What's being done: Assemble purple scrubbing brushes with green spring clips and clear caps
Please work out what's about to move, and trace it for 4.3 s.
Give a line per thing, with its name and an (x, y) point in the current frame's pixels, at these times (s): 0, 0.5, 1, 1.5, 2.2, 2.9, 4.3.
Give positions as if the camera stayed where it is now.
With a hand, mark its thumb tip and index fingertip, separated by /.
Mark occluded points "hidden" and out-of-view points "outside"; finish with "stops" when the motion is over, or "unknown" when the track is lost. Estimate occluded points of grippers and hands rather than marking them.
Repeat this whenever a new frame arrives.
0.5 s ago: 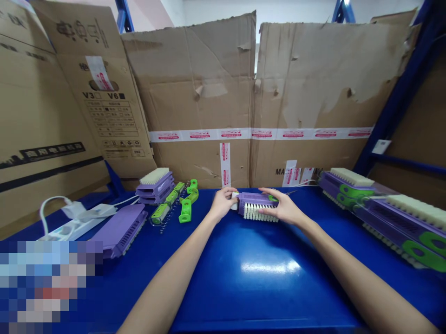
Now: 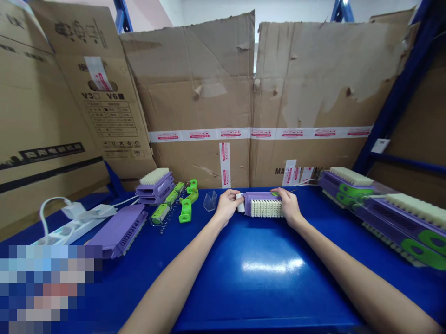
white-tipped sponge insert: (240, 202) (239, 202) (240, 201) (240, 200) (241, 203) (239, 194) (245, 194)
left hand: (248, 198)/(240, 193) (246, 197)/(239, 194) (246, 200)/(239, 191) (247, 196)/(237, 188) (247, 201)/(242, 191) (236, 183)/(248, 189) (225, 188)/(222, 189)
right hand: (278, 189)/(270, 192) (272, 190)/(267, 191) (272, 191)/(269, 190) (272, 191)/(270, 191) (272, 191)/(273, 192) (275, 188)/(275, 188) (277, 187)/(278, 189)

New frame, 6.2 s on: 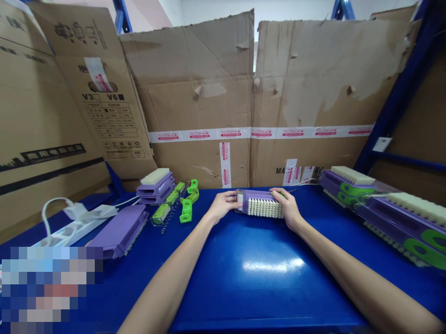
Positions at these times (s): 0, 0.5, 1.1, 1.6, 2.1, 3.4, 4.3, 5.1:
purple scrubbing brush with green end: (263, 204) (261, 205) (260, 206) (260, 204) (257, 201) (252, 199) (238, 212) (236, 212)
white-tipped sponge insert: (240, 200) (237, 200) hidden hidden hidden hidden (251, 196) (250, 195)
clear plastic cap: (237, 200) (237, 200) (236, 202) (236, 197) (232, 193) (230, 195) (253, 197) (252, 196)
purple scrubbing brush body: (119, 231) (119, 231) (119, 231) (119, 231) (119, 231) (119, 231) (119, 231) (128, 208)
left hand: (245, 204)/(242, 192) (242, 194)/(243, 192) (237, 194)/(240, 194) (245, 193)/(241, 193) (243, 189)/(238, 189) (238, 194)/(230, 189) (235, 201)/(224, 193) (148, 202)/(130, 185)
right hand: (273, 191)/(270, 192) (275, 188)/(269, 187) (278, 186)/(269, 186) (268, 193)/(266, 188) (266, 190)/(263, 193) (261, 201)/(262, 188) (260, 199)/(257, 192) (259, 200)/(256, 193)

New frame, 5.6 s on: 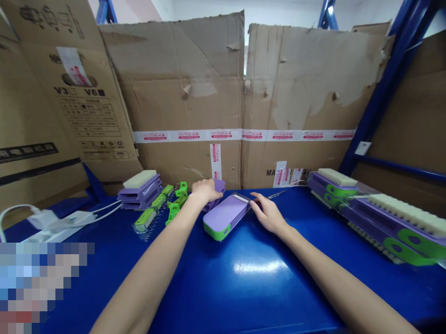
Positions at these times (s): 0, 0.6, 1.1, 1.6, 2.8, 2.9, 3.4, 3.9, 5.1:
purple scrubbing brush with green end: (226, 216) (231, 216) (178, 275) (84, 261) (105, 239) (104, 241) (96, 250) (88, 252) (88, 252)
white-tipped sponge insert: (240, 199) (244, 207) (200, 250) (108, 223) (126, 210) (125, 211) (118, 216) (118, 217) hidden
clear plastic cap: (242, 199) (247, 208) (204, 252) (115, 221) (129, 210) (128, 211) (122, 216) (121, 217) hidden
purple scrubbing brush body: (215, 190) (213, 198) (213, 198) (213, 198) (213, 198) (213, 198) (213, 198) (213, 198) (240, 199)
left hand: (222, 194)/(213, 186) (245, 231)/(234, 214) (176, 297)/(183, 256) (97, 244)/(83, 233) (129, 222)/(112, 213) (126, 223)/(111, 213) (115, 232)/(101, 216) (202, 205)/(189, 191) (231, 207)/(229, 196)
right hand: (251, 202)/(249, 194) (254, 199)/(250, 192) (259, 195)/(255, 189) (259, 196)/(254, 190) (257, 197)/(253, 192) (257, 198)/(253, 192) (256, 198)/(253, 192) (255, 198)/(252, 193) (252, 202)/(252, 188)

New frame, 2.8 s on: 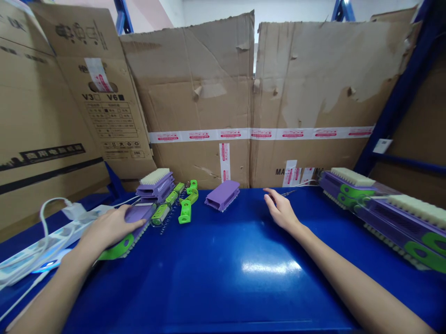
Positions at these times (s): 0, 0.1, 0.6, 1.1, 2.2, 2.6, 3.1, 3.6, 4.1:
purple scrubbing brush with green end: (127, 230) (126, 231) (119, 239) (115, 240) stops
white-tipped sponge insert: (144, 204) (142, 205) (137, 210) (138, 211) hidden hidden hidden hidden hidden
purple scrubbing brush body: (222, 196) (222, 196) (222, 196) (222, 196) (249, 197) (247, 200) (246, 199) (246, 199) (244, 195)
green plastic end clip: (185, 212) (185, 212) (185, 212) (185, 212) (185, 212) (193, 206) (203, 197) (214, 188) (264, 186)
left hand: (146, 215)/(131, 207) (144, 216)/(130, 207) (134, 224)/(122, 210) (212, 202)/(200, 188) (240, 204)/(239, 194) (203, 206)/(195, 206) (194, 219)/(200, 214) (219, 199)/(216, 202) (257, 205)/(255, 202)
right hand: (266, 196)/(262, 191) (266, 196)/(262, 190) (265, 196)/(262, 191) (265, 197)/(261, 191) (261, 200)/(261, 186) (262, 199)/(261, 186) (262, 199)/(260, 186) (266, 196)/(265, 183) (263, 193)/(268, 181)

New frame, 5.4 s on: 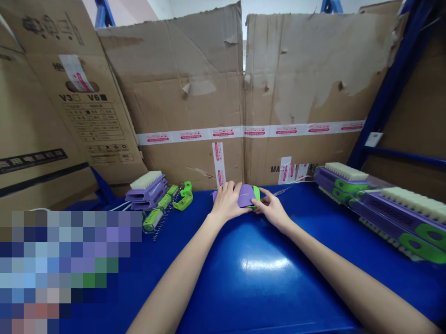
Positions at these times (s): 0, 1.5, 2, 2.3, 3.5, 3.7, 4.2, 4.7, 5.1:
left hand: (250, 208)/(242, 184) (247, 209)/(244, 189) (251, 215)/(248, 191) (255, 217)/(247, 189) (251, 214)/(248, 185) (251, 214)/(250, 186) (248, 210)/(235, 188) stops

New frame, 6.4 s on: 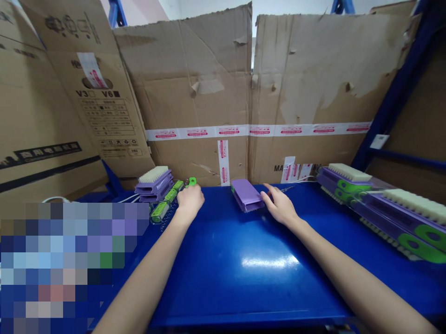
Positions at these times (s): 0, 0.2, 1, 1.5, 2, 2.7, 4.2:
purple scrubbing brush body: (246, 195) (245, 194) (245, 194) (245, 194) (246, 187) stops
metal coil spring: (164, 224) (173, 219) (205, 202) (224, 192) (243, 207) (241, 204) (239, 212)
left hand: (199, 192)/(196, 193) (182, 208)/(180, 211) (162, 219)/(166, 211) (218, 200)/(219, 200) (245, 212)/(245, 208) (165, 204)/(171, 203) (166, 206)/(168, 204)
right hand: (262, 193)/(262, 184) (258, 196)/(257, 186) (257, 197)/(255, 188) (242, 215)/(236, 198) (254, 200)/(250, 193) (251, 204)/(250, 200) (250, 210)/(246, 204)

